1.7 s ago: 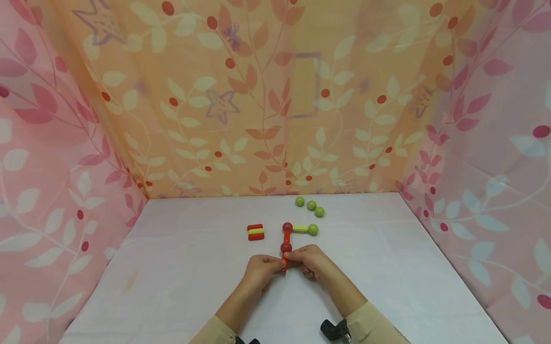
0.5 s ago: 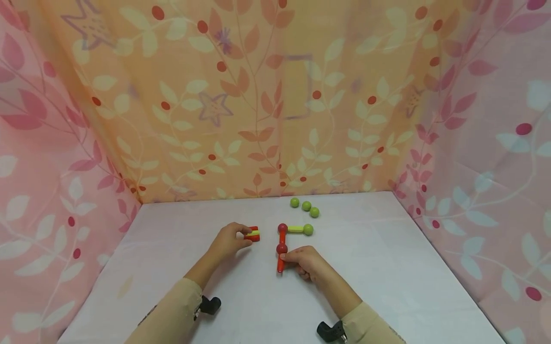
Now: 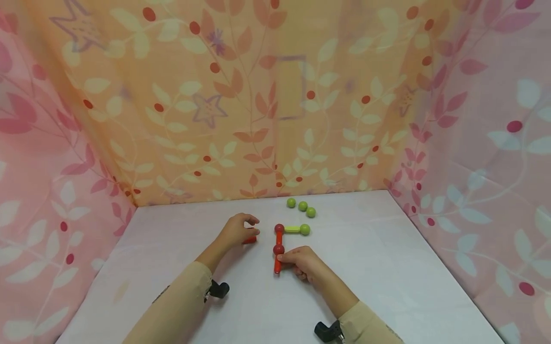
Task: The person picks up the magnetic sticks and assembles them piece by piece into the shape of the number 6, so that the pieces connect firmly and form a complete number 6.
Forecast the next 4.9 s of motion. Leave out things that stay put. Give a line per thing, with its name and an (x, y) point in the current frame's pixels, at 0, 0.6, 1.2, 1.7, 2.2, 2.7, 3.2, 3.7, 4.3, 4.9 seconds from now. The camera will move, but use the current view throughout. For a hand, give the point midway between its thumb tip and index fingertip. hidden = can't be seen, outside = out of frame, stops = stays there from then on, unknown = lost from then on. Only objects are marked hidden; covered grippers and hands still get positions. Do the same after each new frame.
green magnetic ball: (291, 203) (291, 203) (291, 203) (293, 204) (293, 208) (285, 202) (262, 221) (259, 251) (263, 275) (271, 278)
left hand: (257, 228) (279, 202) (288, 201) (291, 205) (292, 208) (284, 204) (262, 222) (258, 253) (263, 278) (271, 280)

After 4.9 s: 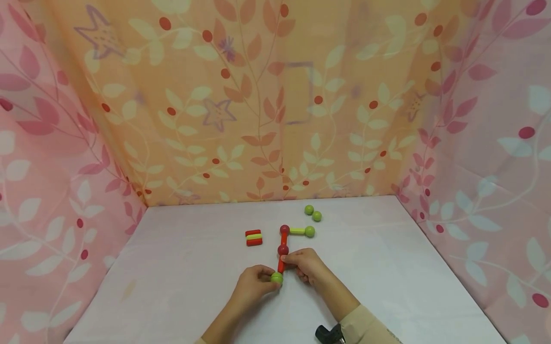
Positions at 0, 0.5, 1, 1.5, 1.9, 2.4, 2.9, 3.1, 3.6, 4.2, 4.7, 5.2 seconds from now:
red magnetic stick: (254, 242) (254, 242) (254, 242) (254, 242) (254, 242) (254, 242) (254, 242) (254, 242) (254, 247) (271, 286) (286, 298) (288, 298)
left hand: (276, 281) (281, 280) (281, 279) (281, 279) (263, 256) (250, 242) (250, 246) (248, 246) (249, 250) (264, 288) (279, 301) (282, 301)

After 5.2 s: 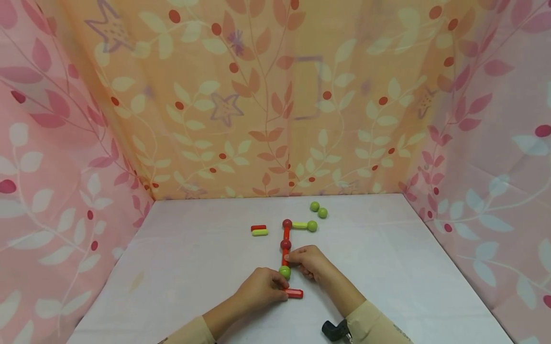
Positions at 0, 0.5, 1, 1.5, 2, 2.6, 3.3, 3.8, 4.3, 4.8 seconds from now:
red magnetic stick: (294, 293) (293, 293) (293, 293) (293, 293) (293, 293) (291, 293) (292, 291) (301, 251) stops
left hand: (287, 296) (279, 282) (281, 274) (282, 275) (281, 275) (281, 275) (281, 275) (281, 275) (283, 277) (285, 278)
right hand: (285, 260) (285, 260) (286, 260) (286, 260) (292, 265) (294, 289) (294, 293) (302, 254) (301, 248) (300, 249)

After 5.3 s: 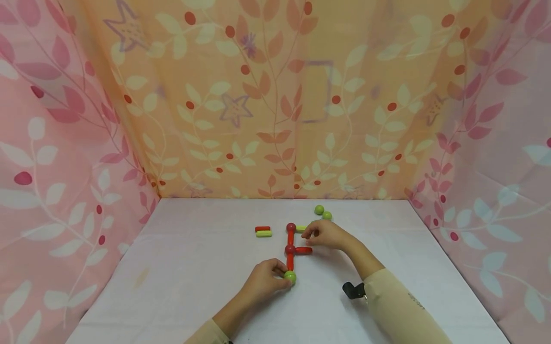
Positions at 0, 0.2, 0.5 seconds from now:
right hand: (305, 241) (300, 230) (286, 220)

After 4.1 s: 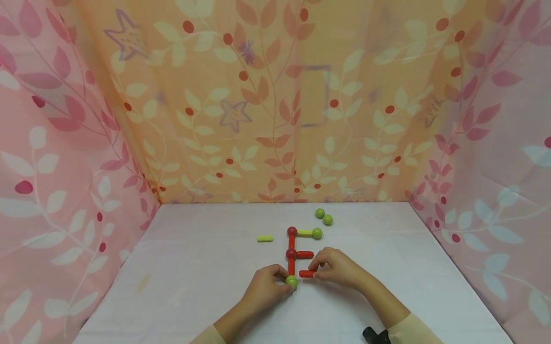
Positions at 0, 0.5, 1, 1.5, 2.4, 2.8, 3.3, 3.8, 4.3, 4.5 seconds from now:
left hand: (291, 285) (291, 285) (291, 285) (291, 282) (303, 247) (306, 255) stops
right hand: (311, 275) (309, 283) (309, 283) (310, 282) (310, 283) (310, 283) (310, 283) (315, 266) (327, 217) (329, 213)

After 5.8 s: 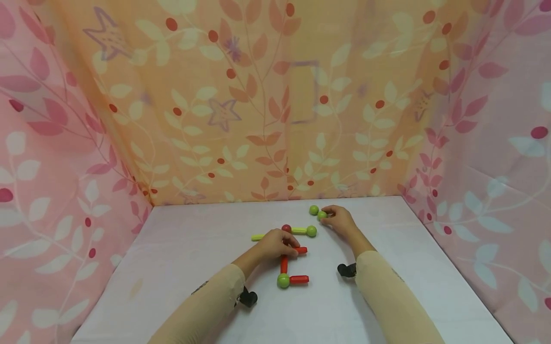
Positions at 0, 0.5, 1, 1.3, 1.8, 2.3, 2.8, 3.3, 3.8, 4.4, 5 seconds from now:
green magnetic ball: (322, 216) (322, 214) (321, 233) (318, 246) (314, 252) stops
left hand: (297, 252) (297, 253) (298, 253) (298, 253) (297, 253) (298, 254) (297, 251) (269, 238) (250, 235) (254, 240) (254, 236)
right hand: (321, 216) (320, 214) (320, 235) (317, 247) (314, 253) stops

